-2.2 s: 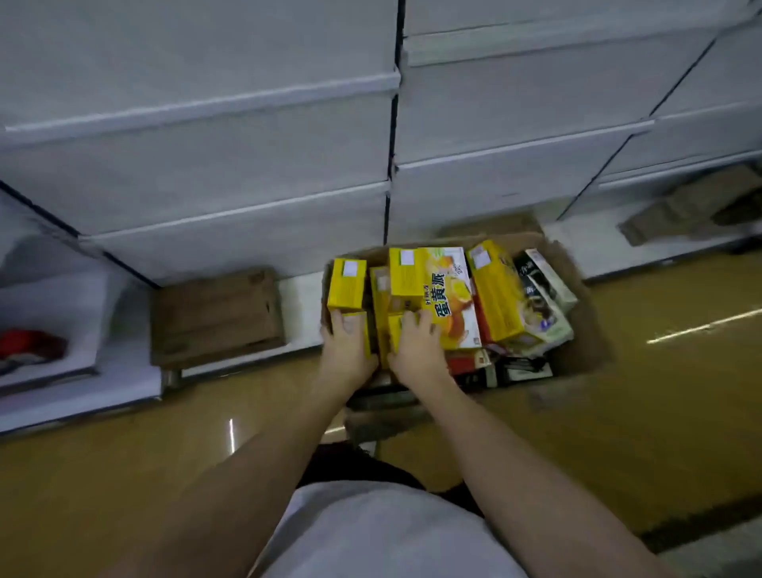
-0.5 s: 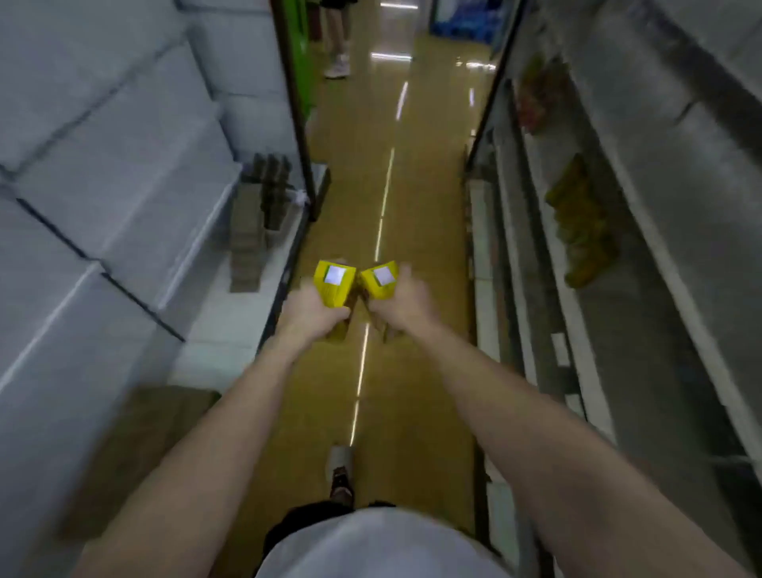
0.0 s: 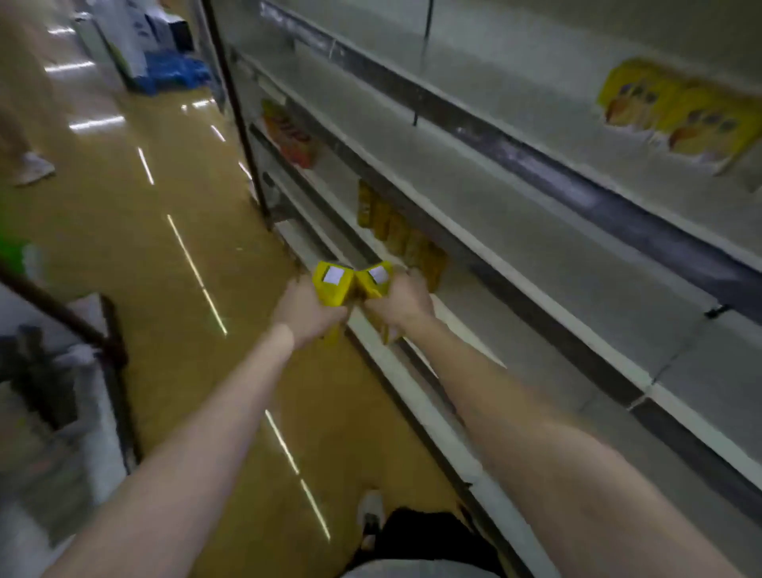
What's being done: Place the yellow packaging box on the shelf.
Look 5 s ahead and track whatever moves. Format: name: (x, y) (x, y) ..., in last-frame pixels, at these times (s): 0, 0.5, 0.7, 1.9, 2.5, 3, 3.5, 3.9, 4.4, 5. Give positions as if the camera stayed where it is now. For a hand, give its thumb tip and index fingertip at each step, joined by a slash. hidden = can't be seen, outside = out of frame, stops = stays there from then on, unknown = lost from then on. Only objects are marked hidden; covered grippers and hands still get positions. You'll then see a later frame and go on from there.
small yellow egg-pie box: (333, 288) (373, 217) (370, 199) (531, 89) (601, 114) (593, 111) stops
small yellow egg-pie box: (376, 286) (409, 229) (408, 223) (592, 116) (660, 140) (661, 132) (652, 125) (647, 135) (672, 117) (654, 138)
left hand: (348, 312)/(334, 308) (386, 226)/(381, 218) (379, 212)/(379, 206) (535, 78)/(562, 44) (597, 87)/(633, 82) (587, 91)/(610, 93) (600, 80)/(612, 90) (580, 86)/(622, 79) (581, 84)/(616, 80) (587, 87)/(620, 80)
right hand: (364, 297)/(377, 294) (397, 226)/(417, 235) (404, 218)/(422, 222) (611, 114)/(659, 79) (673, 137)/(704, 99) (664, 122)/(710, 82) (666, 130)/outside (644, 105)/(718, 81) (720, 101)/outside (683, 118)/(695, 141)

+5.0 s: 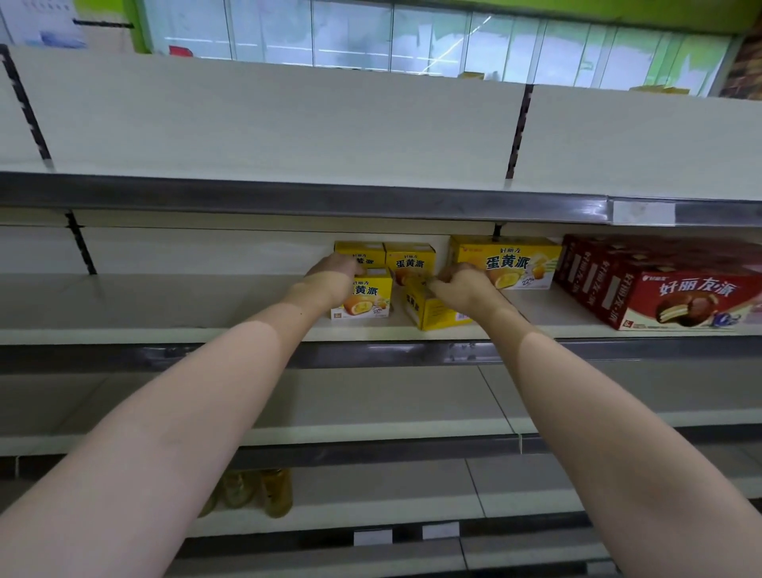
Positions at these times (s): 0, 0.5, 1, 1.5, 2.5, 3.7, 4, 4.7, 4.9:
small yellow egg-pie box: (363, 294) (363, 295) (365, 296) (360, 287) (356, 263) stops
small yellow egg-pie box: (433, 301) (418, 310) (418, 300) (406, 282) (413, 262) stops
left hand: (347, 280)/(360, 266) (349, 285)/(360, 265) (361, 294)/(362, 263) (355, 283)/(361, 252) (376, 300)/(384, 296) outside unknown
right hand: (430, 282)/(439, 288) (411, 296)/(436, 299) (421, 308)/(422, 267) (408, 286)/(402, 257) (436, 316)/(433, 288) outside unknown

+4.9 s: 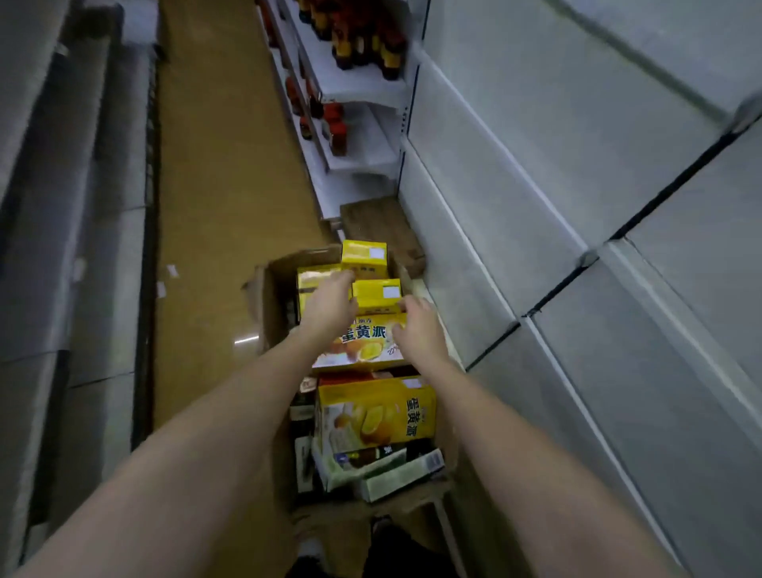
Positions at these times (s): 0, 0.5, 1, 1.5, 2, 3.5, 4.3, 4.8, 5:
small yellow egg-pie box: (364, 259) (371, 256) (346, 257) (133, 355) outside hidden hidden hidden hidden
small yellow egg-pie box: (377, 297) (372, 294) (360, 291) (196, 360) outside hidden hidden hidden hidden
left hand: (352, 297)/(354, 281) (354, 266)/(360, 236) (335, 273)/(326, 250) (146, 371)/(99, 360) outside unknown
right hand: (399, 325)/(399, 307) (390, 303)/(382, 276) (380, 299)/(367, 272) (200, 364)/(190, 323) outside unknown

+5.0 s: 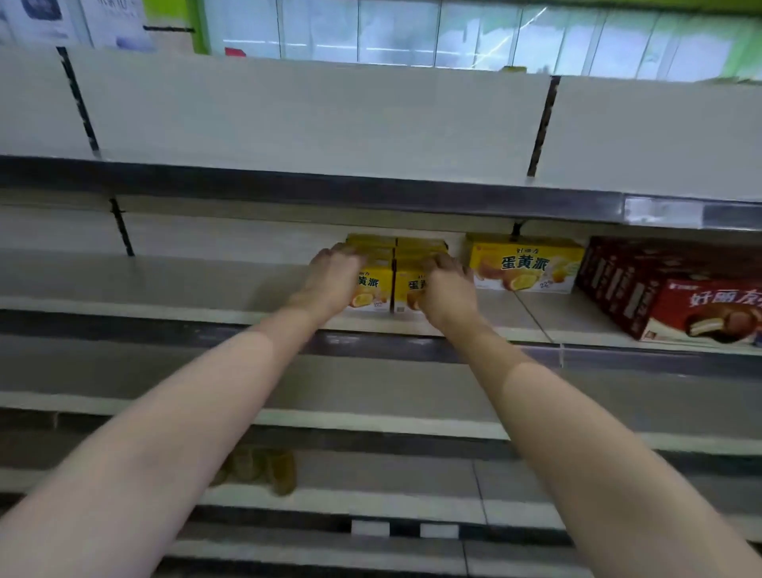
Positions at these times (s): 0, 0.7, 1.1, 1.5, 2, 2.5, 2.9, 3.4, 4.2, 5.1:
small yellow egg-pie box: (368, 287) (358, 276) stops
large yellow egg-pie box: hidden hidden hidden hidden hidden hidden hidden hidden outside (597, 481)
left hand: (346, 280)/(363, 266) (551, 461)/(554, 467) outside unknown
right hand: (413, 294)/(424, 266) (617, 507)/(622, 497) outside unknown

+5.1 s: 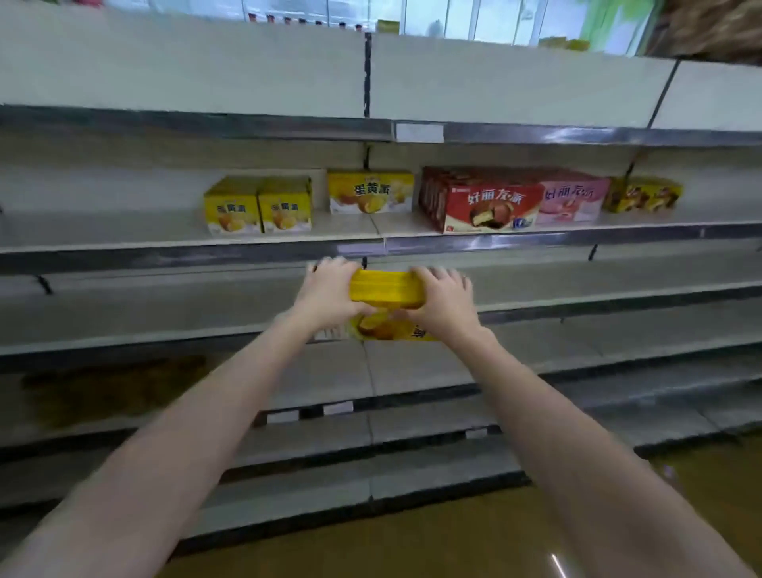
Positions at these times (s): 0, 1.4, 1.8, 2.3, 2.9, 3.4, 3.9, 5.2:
large yellow egg-pie box: (383, 304) (375, 205) (370, 214) (353, 232) (324, 233) (328, 230) (329, 218) (343, 200)
left hand: (379, 310)/(361, 268) (370, 208)/(383, 176) (366, 217)/(379, 186) (336, 203)/(374, 190) (323, 202)/(359, 196) (323, 206)/(359, 193) (333, 207)/(324, 188) (339, 184)/(327, 198)
right hand: (386, 312)/(411, 271) (391, 204)/(421, 180) (400, 188)/(421, 192) (379, 215)/(378, 191) (360, 212)/(340, 177) (367, 225)/(347, 186) (362, 225)/(358, 179) (353, 196)/(361, 210)

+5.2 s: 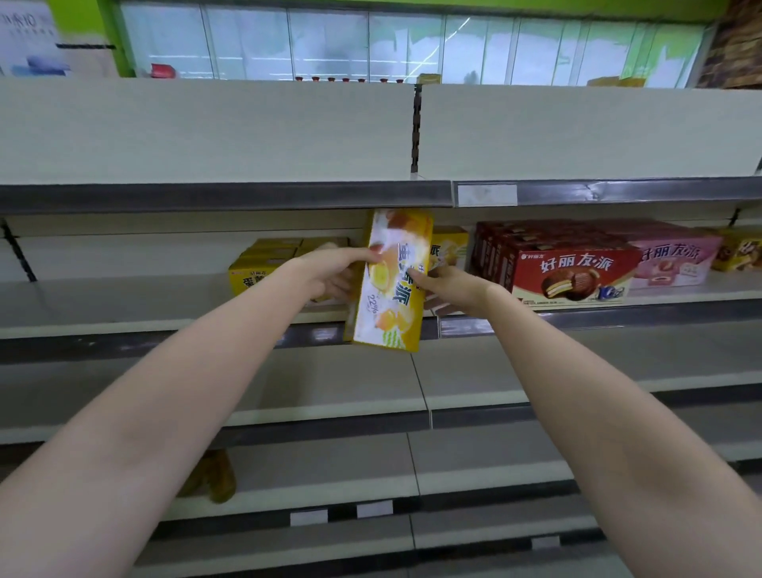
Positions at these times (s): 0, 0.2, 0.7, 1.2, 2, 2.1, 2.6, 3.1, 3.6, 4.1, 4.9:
large yellow egg-pie box: (392, 280) (402, 278) (417, 279) (430, 285) (427, 270) (427, 268) (425, 260) (431, 260) (414, 275) hidden hidden
left hand: (388, 261)/(371, 272) (386, 267)/(381, 273) (385, 267)/(349, 223) (404, 276)/(404, 236) (410, 286)/(402, 244) (410, 283)/(402, 242) (407, 273)/(401, 238) (413, 265)/(416, 239) (526, 384)/(521, 390) outside unknown
right hand: (403, 272)/(412, 284) (401, 270)/(419, 265) (412, 275)/(435, 249) (431, 280)/(433, 239) (431, 283)/(432, 239) (432, 283)/(432, 237) (428, 275)/(428, 233) (451, 272)/(450, 242) (570, 399)/(572, 382) outside unknown

